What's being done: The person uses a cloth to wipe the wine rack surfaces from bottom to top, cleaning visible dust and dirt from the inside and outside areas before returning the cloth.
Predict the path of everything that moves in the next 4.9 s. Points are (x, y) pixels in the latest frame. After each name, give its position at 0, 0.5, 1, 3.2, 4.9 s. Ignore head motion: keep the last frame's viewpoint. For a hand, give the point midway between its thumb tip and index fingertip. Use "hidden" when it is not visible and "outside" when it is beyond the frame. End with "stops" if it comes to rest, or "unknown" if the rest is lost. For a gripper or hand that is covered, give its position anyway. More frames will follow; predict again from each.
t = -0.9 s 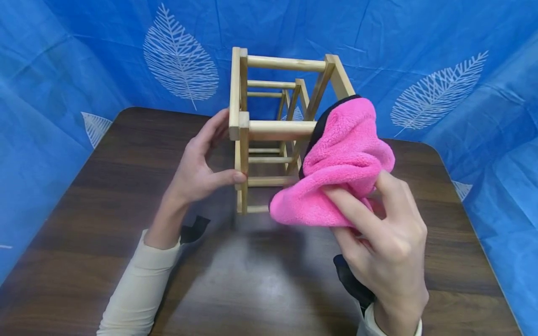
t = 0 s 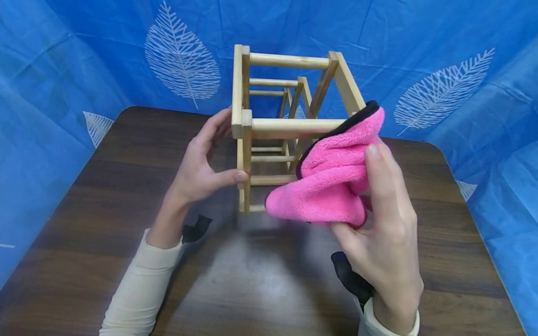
pink cloth with black trim: (332, 170) (327, 185) (320, 181) hidden hidden
left hand: (242, 134) (242, 134) (243, 135) (247, 163) (246, 163)
right hand: (346, 186) (331, 204) (325, 199) unknown

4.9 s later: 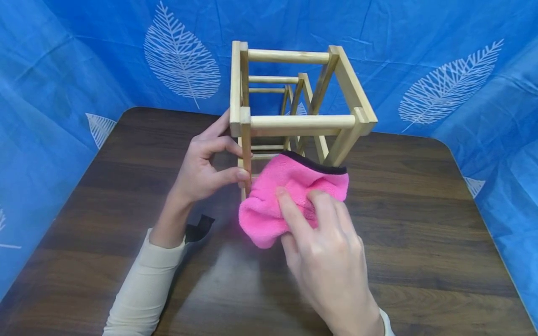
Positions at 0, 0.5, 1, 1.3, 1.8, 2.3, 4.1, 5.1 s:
pink cloth with black trim: hidden hidden (296, 212) (280, 215) (280, 215) (301, 218) (387, 148) (325, 150)

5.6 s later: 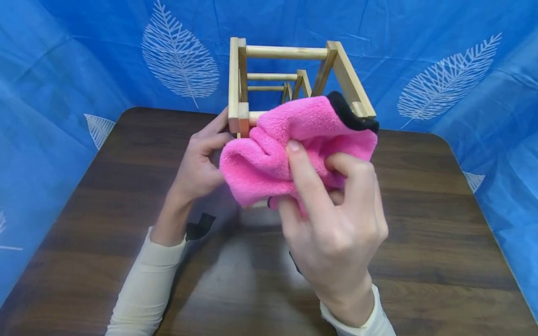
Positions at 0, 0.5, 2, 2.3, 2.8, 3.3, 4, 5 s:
pink cloth with black trim: (298, 147) (341, 160) (294, 151) (322, 150) (368, 142) (409, 135) (367, 165) (376, 164)
wooden wine rack: (282, 112) (283, 119) (283, 112) (282, 117) (283, 120) (284, 121) (283, 122) (277, 131)
left hand: (251, 154) (244, 161) (247, 156) (245, 161) (245, 163) (245, 162) (244, 161) (230, 135)
right hand: (294, 172) (348, 174) (278, 167) (319, 160) unknown

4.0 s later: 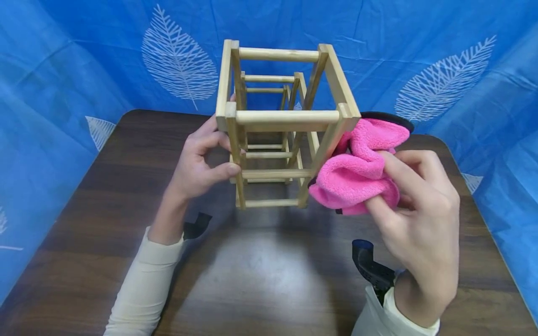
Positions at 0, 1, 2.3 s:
left hand: (238, 160) (224, 134) unknown
right hand: (370, 169) (388, 166) unknown

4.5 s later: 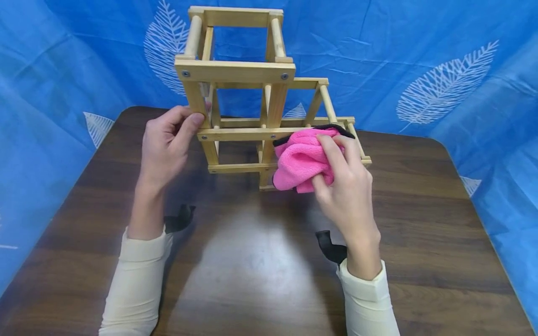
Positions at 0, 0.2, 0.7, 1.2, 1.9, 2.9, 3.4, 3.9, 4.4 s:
pink cloth with black trim: (307, 159) (298, 158) (241, 160) (253, 155) (324, 153) (245, 169) (275, 179) (302, 218) hidden
right hand: (320, 152) (310, 150) (251, 153) (264, 149) (336, 145) (248, 168) (291, 171) (316, 203) unknown

